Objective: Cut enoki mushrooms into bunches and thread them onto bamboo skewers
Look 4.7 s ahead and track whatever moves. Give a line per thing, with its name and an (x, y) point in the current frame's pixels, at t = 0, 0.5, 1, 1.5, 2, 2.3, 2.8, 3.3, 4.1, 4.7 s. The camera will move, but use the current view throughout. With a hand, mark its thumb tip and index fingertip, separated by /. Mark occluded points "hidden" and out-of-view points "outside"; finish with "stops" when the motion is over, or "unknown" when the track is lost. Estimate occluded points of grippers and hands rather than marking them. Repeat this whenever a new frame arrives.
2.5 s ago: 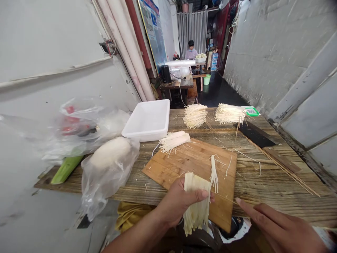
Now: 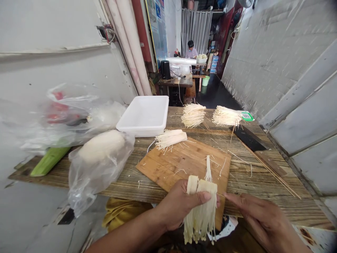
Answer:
wide enoki mushroom bunch: (201, 209) (204, 204) (206, 201) (206, 205) (206, 205) (206, 206) (205, 208) (206, 202) (208, 205) (213, 198)
bamboo skewer: (222, 195) (227, 193) (226, 189) (227, 191) (227, 191) (226, 191) (225, 192) (226, 191) (227, 191) (230, 199)
left hand: (213, 196)/(217, 199) (210, 190)/(207, 187) (207, 185)/(213, 185) (206, 184)/(212, 187) (203, 182)/(209, 186) (205, 183)/(213, 186) (208, 187)/(216, 192) (206, 185)/(213, 187) (213, 191)/(219, 191) (205, 198)/(209, 191)
right hand: (242, 205)/(222, 194) (245, 207)/(224, 194) (243, 200)/(223, 189) (243, 199)/(223, 187) (242, 199)/(222, 187) (241, 199)/(221, 189) (238, 200)/(220, 191) (236, 199)/(222, 193) (233, 199)/(220, 191) (231, 206)/(218, 205)

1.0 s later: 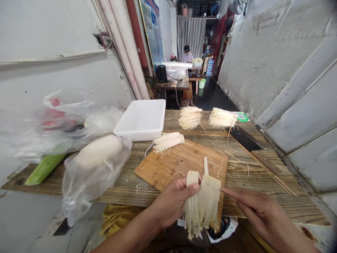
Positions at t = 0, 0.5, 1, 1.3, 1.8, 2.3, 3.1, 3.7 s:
wide enoki mushroom bunch: (202, 202) (203, 206) (203, 206) (203, 207) (202, 209) (203, 203) (205, 207) (209, 199)
bamboo skewer: (222, 190) (223, 191) (223, 191) (223, 192) (222, 192) (222, 192) (224, 191) (226, 199)
left hand: (203, 186)/(209, 186) (202, 185)/(209, 188) (199, 184)/(205, 187) (201, 184)/(209, 187) (204, 188)/(212, 193) (202, 186)/(209, 188) (209, 192)/(216, 191) (201, 199)/(204, 192)
right hand: (239, 200)/(219, 189) (238, 198)/(219, 188) (238, 198)/(219, 188) (237, 198)/(217, 189) (234, 200)/(217, 191) (232, 198)/(219, 193) (229, 199)/(216, 191) (227, 206)/(215, 205)

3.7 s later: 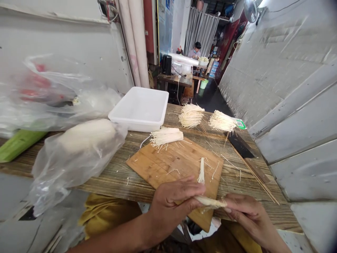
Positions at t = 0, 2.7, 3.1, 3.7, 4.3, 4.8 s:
wide enoki mushroom bunch: (210, 202) (174, 166) (168, 166) (170, 166) (182, 161) (169, 165)
bamboo skewer: (225, 204) hidden (191, 186) (187, 182) (183, 181) (184, 181)
left hand: (203, 201)/(208, 195) (188, 160)/(182, 158) (195, 178)/(185, 157) (191, 176)/(191, 156) (185, 170)/(187, 151) (187, 179)/(190, 160)

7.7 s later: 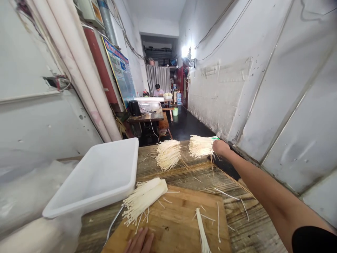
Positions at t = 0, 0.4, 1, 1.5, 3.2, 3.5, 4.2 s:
narrow enoki mushroom bunch: (146, 197) (146, 197) (146, 197) (146, 197) hidden (158, 188) (153, 190)

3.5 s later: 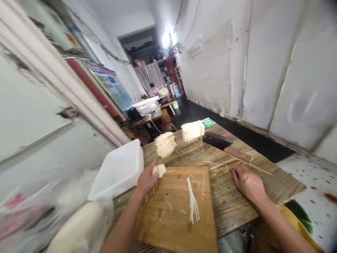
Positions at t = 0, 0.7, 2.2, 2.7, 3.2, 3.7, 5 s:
narrow enoki mushroom bunch: (158, 171) (156, 173) (175, 192) (176, 190) (173, 188) (166, 188) (167, 189)
left hand: (156, 173)/(156, 160) (161, 177)/(160, 168) (175, 175)/(178, 175) (174, 174)/(179, 170) (169, 170)/(168, 164) (165, 167)/(170, 168) (163, 167)/(163, 168)
right hand: (234, 171)/(236, 174) (235, 172)/(237, 175) (181, 172)/(183, 167) (177, 169)/(179, 169) (175, 165)/(181, 167) (176, 165)/(174, 162) (192, 164)/(186, 163)

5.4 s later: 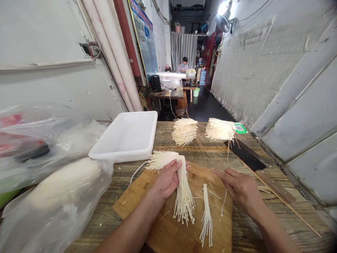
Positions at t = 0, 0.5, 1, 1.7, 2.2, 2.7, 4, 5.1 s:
narrow enoki mushroom bunch: (183, 190) (183, 190) (183, 190) (183, 190) (184, 190) (183, 191) (187, 193) (194, 193)
bamboo skewer: (203, 167) (203, 167) (202, 167) (203, 168) (203, 168) (203, 169) (203, 173) (210, 173)
left hand: (184, 161)/(182, 161) (184, 162)/(182, 161) (184, 161)/(183, 161) (185, 162)/(183, 162) (186, 164)/(185, 164) (187, 165)/(187, 164) (194, 173)/(197, 173) (195, 173)/(198, 169)
right hand: (222, 177)/(212, 171) (223, 177)/(213, 170) (224, 177)/(213, 170) (223, 177)/(213, 171) (224, 177)/(213, 171) (224, 178)/(214, 172) (216, 180)/(205, 175) (216, 178)/(207, 174)

